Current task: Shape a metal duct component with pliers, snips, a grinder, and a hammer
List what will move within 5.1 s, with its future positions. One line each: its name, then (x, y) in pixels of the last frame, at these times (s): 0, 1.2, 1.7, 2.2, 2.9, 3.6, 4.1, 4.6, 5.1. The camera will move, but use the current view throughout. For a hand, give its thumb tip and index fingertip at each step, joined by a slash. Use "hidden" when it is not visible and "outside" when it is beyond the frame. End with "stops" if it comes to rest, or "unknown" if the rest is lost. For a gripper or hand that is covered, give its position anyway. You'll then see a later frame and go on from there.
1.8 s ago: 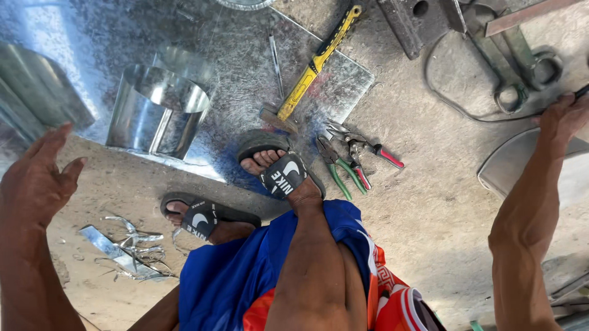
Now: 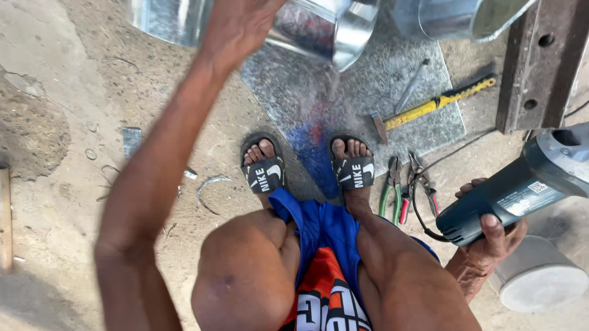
teal angle grinder: (525, 188) (406, 112) (401, 92) (387, 85) (366, 79) (365, 90) (365, 83) (362, 81) (363, 78)
small sheet-metal duct cylinder: hidden (305, 38) (305, 38) (305, 38) (297, 44) (294, 49) (302, 44) (307, 48) (308, 49)
right hand: (485, 220)/(497, 189) (428, 140)/(399, 88) (423, 115)/(396, 88) (397, 97)/(369, 86) (345, 90)/(386, 60) (335, 98)/(391, 64) (346, 103)/(397, 63) (344, 100)/(391, 59) (345, 97)/(391, 57)

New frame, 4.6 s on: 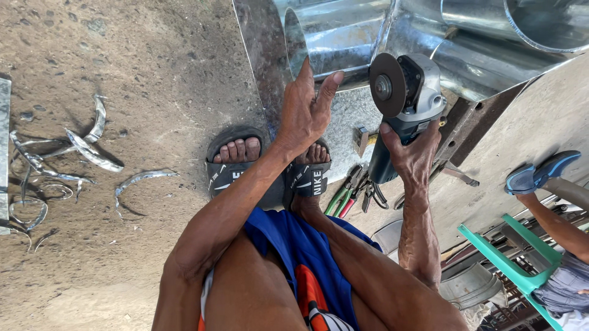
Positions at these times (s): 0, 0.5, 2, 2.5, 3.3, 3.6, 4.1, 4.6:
teal angle grinder: (405, 118) (407, 115) (410, 115) (417, 120) (407, 117) (409, 113) (410, 117) (409, 118)
left hand: (339, 88)/(312, 56) (340, 89)/(312, 57) (341, 86)/(315, 58) (342, 85)/(313, 56) (342, 86)/(327, 66) (342, 87)/(321, 63) (343, 85)/(329, 79) (343, 88)/(325, 78)
right hand: (386, 133)/(436, 107) (388, 130)/(437, 105) (389, 129)/(435, 105) (400, 135)/(440, 103) (391, 132)/(437, 106) stops

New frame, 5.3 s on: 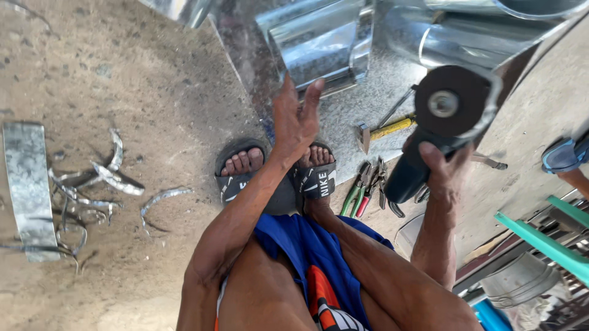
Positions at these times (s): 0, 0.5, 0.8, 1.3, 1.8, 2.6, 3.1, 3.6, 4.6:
teal angle grinder: (440, 131) (407, 122) (418, 123) (405, 119) (392, 116) (393, 115) (471, 192) (469, 214) (460, 219)
small sheet-metal duct cylinder: (318, 51) (326, 41) (334, 36) (331, 39) (314, 50) (320, 51) (334, 60) (359, 61) (340, 44)
left hand: (321, 90)/(302, 66) (321, 95)/(289, 74) (317, 87)/(300, 64) (318, 85)/(301, 65) (318, 88)/(301, 74) (320, 95)/(303, 79) (331, 105)/(319, 91) (331, 99)/(313, 80) (302, 86)/(284, 87)
right hand: (418, 147)/(442, 117) (373, 134)/(424, 100) (389, 132)/(414, 108) (371, 135)/(412, 110) (371, 127)/(411, 95) (371, 126)/(422, 91) (481, 209)/(449, 170) (464, 227)/(441, 196) (458, 198)/(450, 193)

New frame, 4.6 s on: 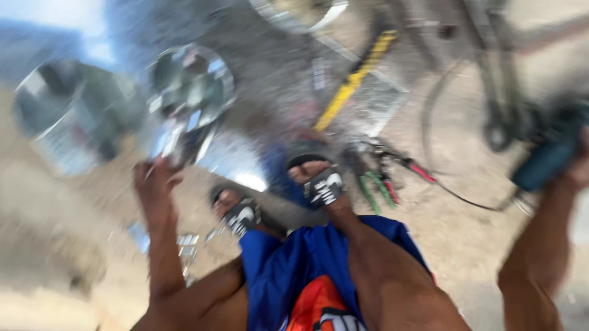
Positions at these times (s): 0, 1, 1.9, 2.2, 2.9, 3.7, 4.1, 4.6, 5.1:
teal angle grinder: (555, 149) (513, 161) stops
small sheet-metal duct cylinder: (187, 103) (150, 116) (166, 129) (185, 123) (178, 117) (184, 112) (188, 109) (186, 111) (184, 112)
red-handled tin snips: (394, 167) (394, 167) (394, 167) (379, 164) (342, 188) (245, 179) (255, 176) (265, 177) (263, 172)
left hand: (160, 163)/(156, 169) (142, 129)/(139, 145) (139, 146)/(118, 128) (163, 134)/(132, 116) (151, 131)/(137, 106) (157, 128)/(138, 105) (153, 143)/(139, 105) (163, 130)/(133, 106) (155, 139)/(133, 109)
right hand: (544, 114)/(533, 109) (444, 178)/(445, 164) (341, 196)/(349, 172) (289, 171)/(290, 171) (339, 212)/(333, 186) (225, 196)/(226, 177) (233, 192)/(243, 171) (255, 185)/(265, 175) (249, 193)/(248, 170)

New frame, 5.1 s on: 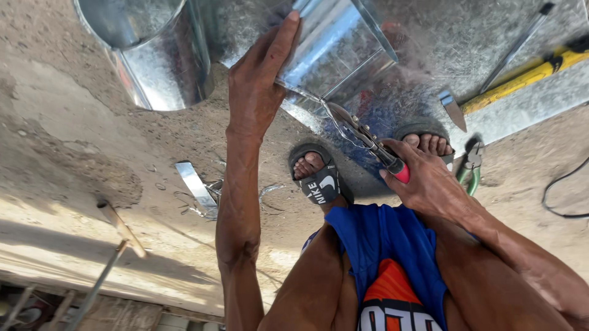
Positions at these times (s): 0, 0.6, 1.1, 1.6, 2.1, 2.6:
small sheet-metal duct cylinder: (336, 51) (338, 58) (341, 64) (331, 78) (320, 93) (320, 93)
red-handled tin snips: (370, 142) (365, 144) (371, 143) (369, 138) (355, 130) (350, 137)
left hand: (270, 76)/(291, 33) (301, 76)/(294, 42) (284, 60)/(302, 47) unknown
right hand: (383, 180)/(383, 147) (369, 183)/(375, 158) (374, 181)/(383, 172) (380, 174)/(390, 164) (356, 167)/(366, 152) (366, 162)/(367, 154)

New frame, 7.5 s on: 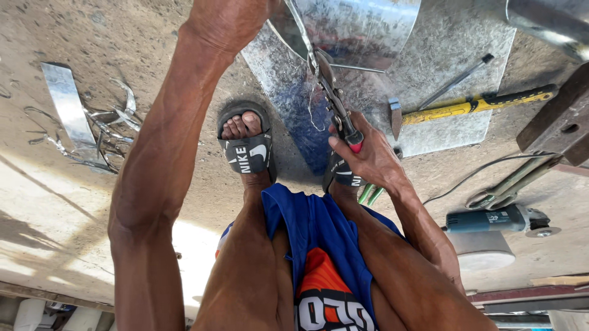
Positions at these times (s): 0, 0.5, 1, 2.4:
right hand: (332, 143)/(335, 132) (328, 135)/(338, 123) (330, 143)/(338, 119) (334, 142)/(342, 125)

